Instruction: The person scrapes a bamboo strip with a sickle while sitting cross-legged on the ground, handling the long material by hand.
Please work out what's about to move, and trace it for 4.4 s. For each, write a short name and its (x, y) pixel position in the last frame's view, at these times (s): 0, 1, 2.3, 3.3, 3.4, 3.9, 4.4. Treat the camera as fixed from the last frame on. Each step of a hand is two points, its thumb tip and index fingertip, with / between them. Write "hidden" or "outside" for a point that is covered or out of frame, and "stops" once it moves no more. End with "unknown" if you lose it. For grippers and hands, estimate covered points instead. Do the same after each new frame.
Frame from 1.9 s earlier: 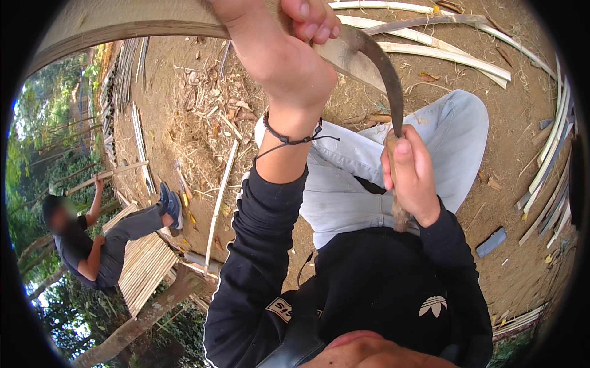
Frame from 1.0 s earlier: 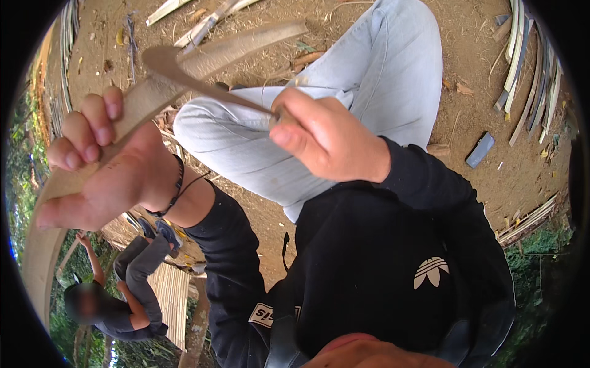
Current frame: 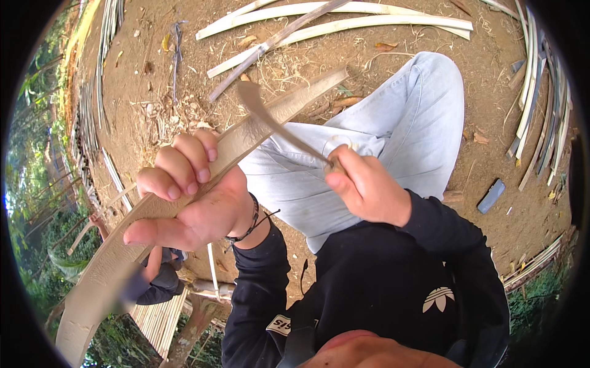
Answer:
long bamboo strip with dark outer skin: (152, 210) (124, 169) (91, 108) (106, 277) (85, 263) outside (193, 57)
sickle with wooden handle: (330, 164) (328, 134) (294, 110) (311, 77) (336, 68) (387, 60) (377, 59)
left hand: (128, 250)/(176, 201) (94, 205)/(151, 157) (47, 131)/(99, 101) unknown
right hand: (331, 175)/(337, 167) (328, 142)/(338, 145) (298, 111)/(309, 118) (303, 86)/(318, 90) (329, 71)/(338, 80) (380, 82)/(389, 57) (380, 80)/(386, 56)

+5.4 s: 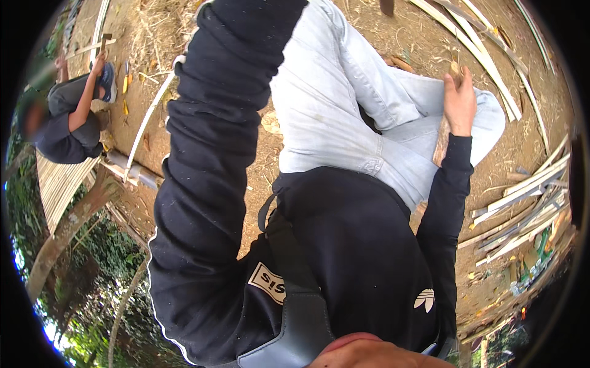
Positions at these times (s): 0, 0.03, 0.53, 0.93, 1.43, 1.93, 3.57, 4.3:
long bamboo strip with dark outer skin: hidden hidden hidden hidden outside (271, 5) (269, 32) hidden
sickle with wooden handle: (455, 68) (457, 67) (439, 64) (414, 87) (409, 93) (406, 86) (394, 81) (519, 48)
right hand: (451, 75)/(468, 69) (454, 76)/(471, 71) (429, 76)/(423, 63) (428, 110)/(397, 99) (423, 106)/(394, 108) (422, 99)/(399, 111) (405, 80)/(387, 96) (511, 48)/(516, 60)

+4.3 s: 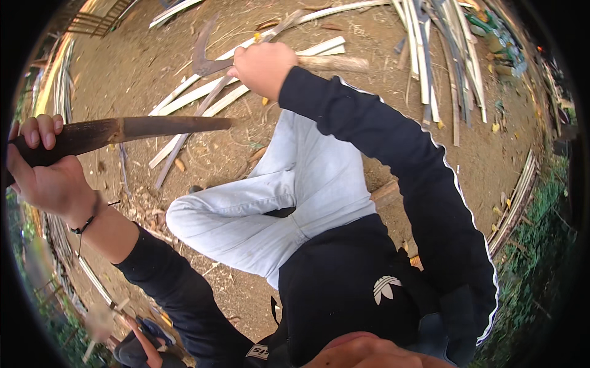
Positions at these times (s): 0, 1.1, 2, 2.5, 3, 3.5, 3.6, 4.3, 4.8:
long bamboo strip with dark outer skin: (72, 138) (223, 24) (139, 66) (107, 92) (95, 111) (75, 160) (64, 170) (41, 220) (45, 232)
sickle with wooden handle: (234, 63) (251, 97) (278, 58) (258, 91) (264, 96) (243, 111) (230, 127) (186, 193) (188, 190)
right hand: (234, 75)/(247, 68) (289, 97)/(289, 80) (276, 63)/(283, 65) (264, 86)/(259, 101) (271, 94)/(263, 109) (250, 103)/(236, 124) (232, 121)/(220, 142) (191, 194)/(197, 211) (186, 201)/(196, 198)

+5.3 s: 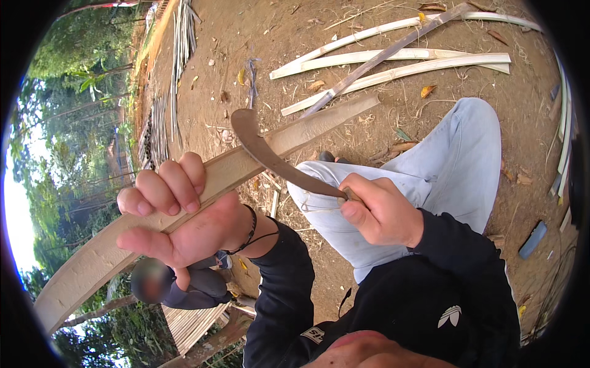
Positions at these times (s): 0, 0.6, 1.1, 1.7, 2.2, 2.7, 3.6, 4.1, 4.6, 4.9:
long bamboo strip with dark outer skin: (152, 219) (135, 185) (139, 191) (155, 213) (161, 225) (165, 233) (163, 220) (168, 220) (159, 217) (161, 216)
sickle with wooden handle: (344, 194) (350, 185) (347, 189) (362, 164) (358, 153) (357, 157) (354, 177) (365, 140) (363, 152) (366, 144)
left hand: (116, 253)/(145, 213) (93, 215)/(123, 176) (95, 228)/(130, 189) (109, 252)/(144, 215) (120, 261)/(150, 225) (130, 271)/(155, 232) (122, 246)/(148, 217) (124, 246)/(151, 218) (122, 244)/(150, 215) (121, 242)/(148, 214)
right hand: (342, 207)/(353, 204) (354, 199)/(353, 183) (354, 191)/(352, 180) (359, 180)/(360, 178) (352, 171)/(359, 170) (356, 182)/(360, 183) (359, 178)/(362, 183) (362, 145)/(367, 160) (365, 158)/(369, 171) (367, 153)/(374, 170)

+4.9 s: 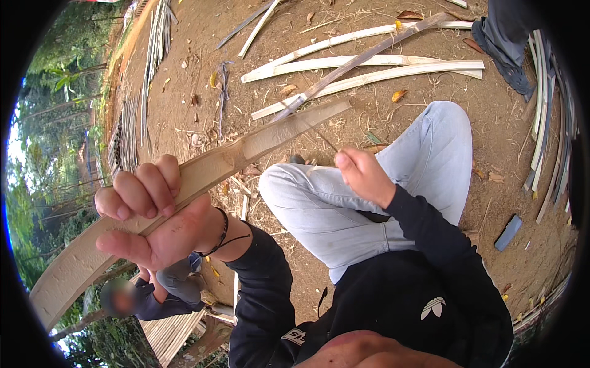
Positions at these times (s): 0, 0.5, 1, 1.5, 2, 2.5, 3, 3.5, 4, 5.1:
long bamboo strip with dark outer skin: (138, 224) (187, 185) (189, 195) (174, 183) (194, 169) (186, 169) (154, 177) (199, 189) (203, 188) (211, 192)
sickle with wooden handle: (337, 151) (330, 173) (337, 150) (334, 137) (331, 145) (336, 141) (324, 162) (337, 197) (336, 190) (331, 159)
left hand: (99, 251)/(126, 221) (113, 273)/(133, 237) (109, 276)/(132, 241) (96, 239)/(123, 217) (106, 220)/(122, 206) (97, 213)/(120, 194) (93, 229)/(113, 189) (116, 268)/(137, 223) (135, 296)/(136, 232) (150, 317)/(142, 237)
right hand: (339, 159)/(345, 176) (334, 175)/(336, 181) (337, 147)/(345, 160) (332, 141)/(339, 154) (330, 144)/(336, 155) (338, 140)/(343, 152) (324, 166)/(332, 168) (335, 200)/(334, 201) (337, 183)/(338, 194) (335, 169)/(336, 187)

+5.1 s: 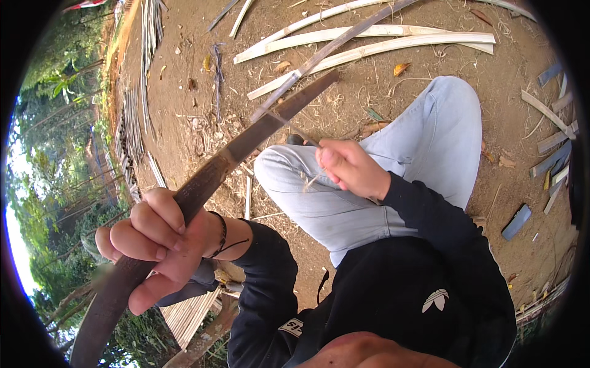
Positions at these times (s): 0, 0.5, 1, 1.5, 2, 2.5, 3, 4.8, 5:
long bamboo strip with dark outer skin: (184, 202) (185, 208) (178, 201) (116, 212) (174, 164) (132, 135) (70, 141) (143, 213) (144, 215)
sickle with wooden handle: (319, 146) (311, 173) (316, 163) (347, 88) (382, 24) (368, 57) (378, 79) (300, 193) (303, 192)
left hand: (144, 320)/(126, 255) (147, 313)/(129, 257) (140, 302)/(132, 254) (103, 257)/(83, 204) (83, 182)/(97, 156) (73, 139)/(80, 127) (55, 147)/(62, 124) (93, 297)/(83, 263) (101, 309)/(86, 269)
right hand: (321, 158)/(326, 175) (314, 170)/(320, 180) (319, 155)/(326, 164) (347, 92)/(343, 100) (382, 32)/(373, 30) (364, 60)/(359, 56) (369, 83)/(367, 79) (291, 200)/(313, 202) (297, 207)/(316, 205)

